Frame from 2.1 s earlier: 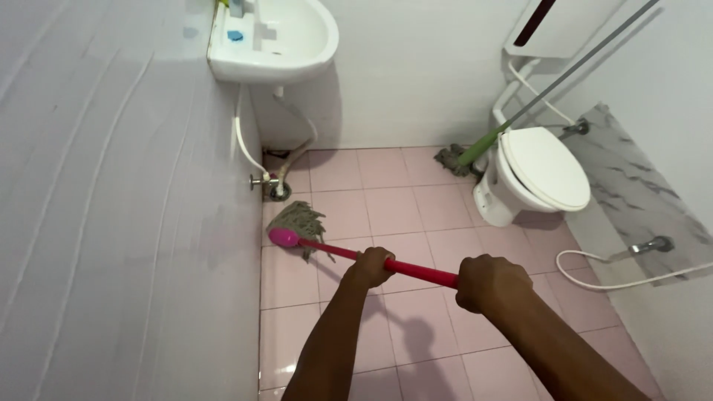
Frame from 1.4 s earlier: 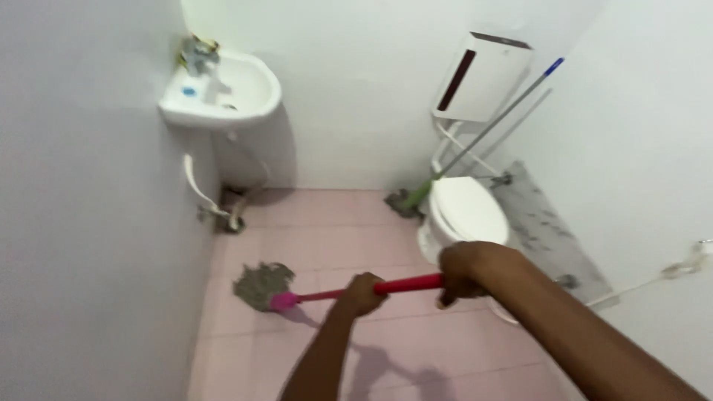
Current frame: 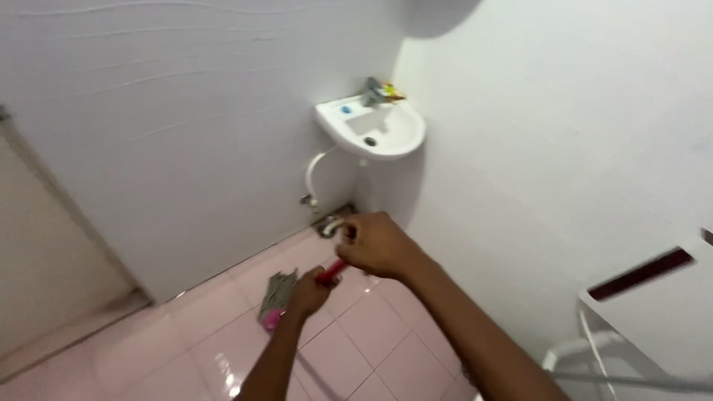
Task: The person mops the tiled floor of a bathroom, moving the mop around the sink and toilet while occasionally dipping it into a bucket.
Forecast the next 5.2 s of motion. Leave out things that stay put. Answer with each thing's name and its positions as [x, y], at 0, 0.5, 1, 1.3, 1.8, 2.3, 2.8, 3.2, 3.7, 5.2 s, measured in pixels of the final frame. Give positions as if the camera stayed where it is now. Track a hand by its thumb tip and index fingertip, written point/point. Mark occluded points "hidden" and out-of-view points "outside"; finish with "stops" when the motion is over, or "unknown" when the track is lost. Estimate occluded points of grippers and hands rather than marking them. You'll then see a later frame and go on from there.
red-handled string mop with pink head cap: [321, 278] [239, 372] outside outside outside outside outside [271, 330] outside [250, 339]
left hand: [339, 277]/[329, 284] [124, 336]/[150, 323] outside outside outside outside outside outside outside outside
right hand: [340, 251]/[354, 252] [180, 367]/[174, 355] outside outside outside outside outside [241, 334]/[244, 335] outside [249, 368]/[248, 367]

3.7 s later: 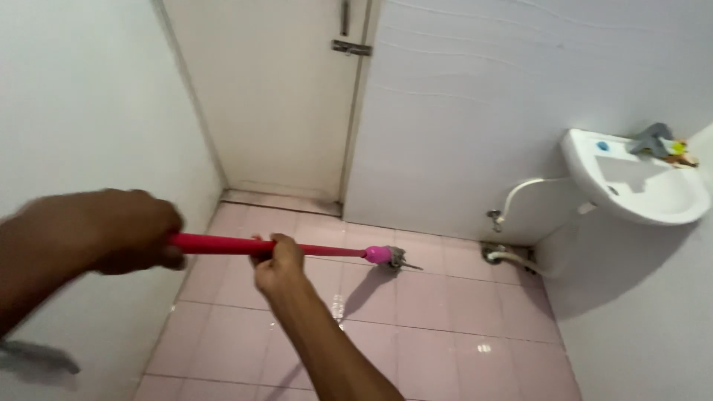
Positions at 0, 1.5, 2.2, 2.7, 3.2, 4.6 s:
red-handled string mop with pink head cap: [321, 251] [400, 283] [374, 253] [295, 271] [387, 260] [354, 194]
left hand: [177, 267]/[153, 253] [365, 344]/[361, 347] [286, 257]/[276, 247] [190, 254]/[190, 255] [294, 193]/[295, 193] [243, 148]/[233, 141]
right hand: [275, 235]/[273, 238] [382, 305]/[381, 305] [328, 256]/[324, 240] [210, 265]/[220, 268] [295, 204]/[304, 206] [260, 153]/[266, 163]

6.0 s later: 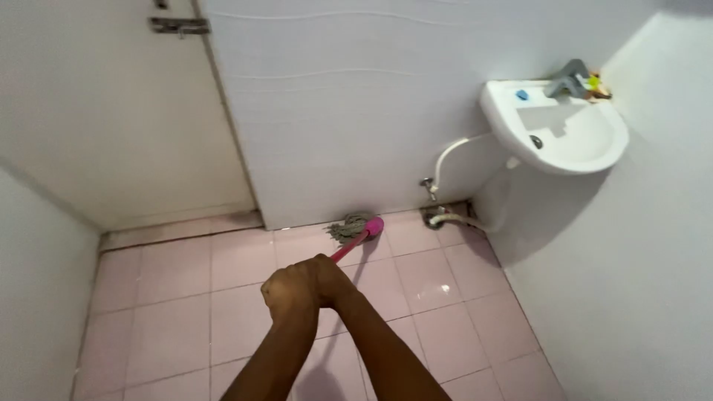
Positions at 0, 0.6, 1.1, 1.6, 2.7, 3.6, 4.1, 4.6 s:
red-handled string mop with pink head cap: [344, 251] [342, 237] [95, 302] outside [124, 316] [366, 268] [430, 272] [469, 266]
left hand: [279, 294]/[280, 292] [252, 255]/[248, 250] outside unknown
right hand: [292, 295]/[300, 289] [266, 256]/[272, 252] outside outside outside/[5, 332] [293, 302]/[303, 294] [374, 302]/[376, 294] [433, 286]/[432, 275]

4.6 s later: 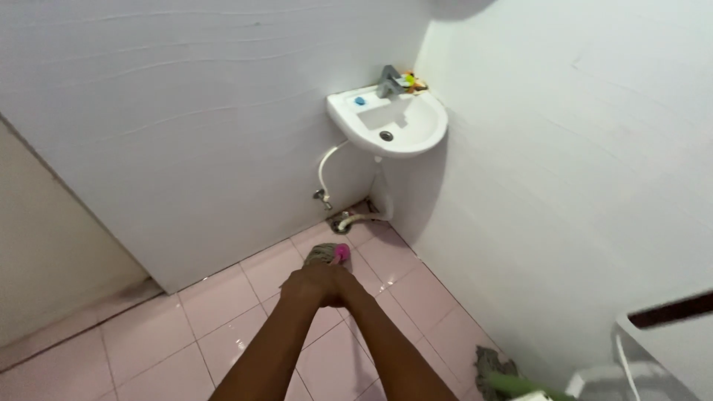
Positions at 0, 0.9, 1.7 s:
red-handled string mop with pink head cap: [336, 262] [383, 304] outside
left hand: [335, 297]/[322, 289] [353, 318]/[365, 296] outside
right hand: [314, 290]/[313, 281] [428, 328]/[428, 338] outside

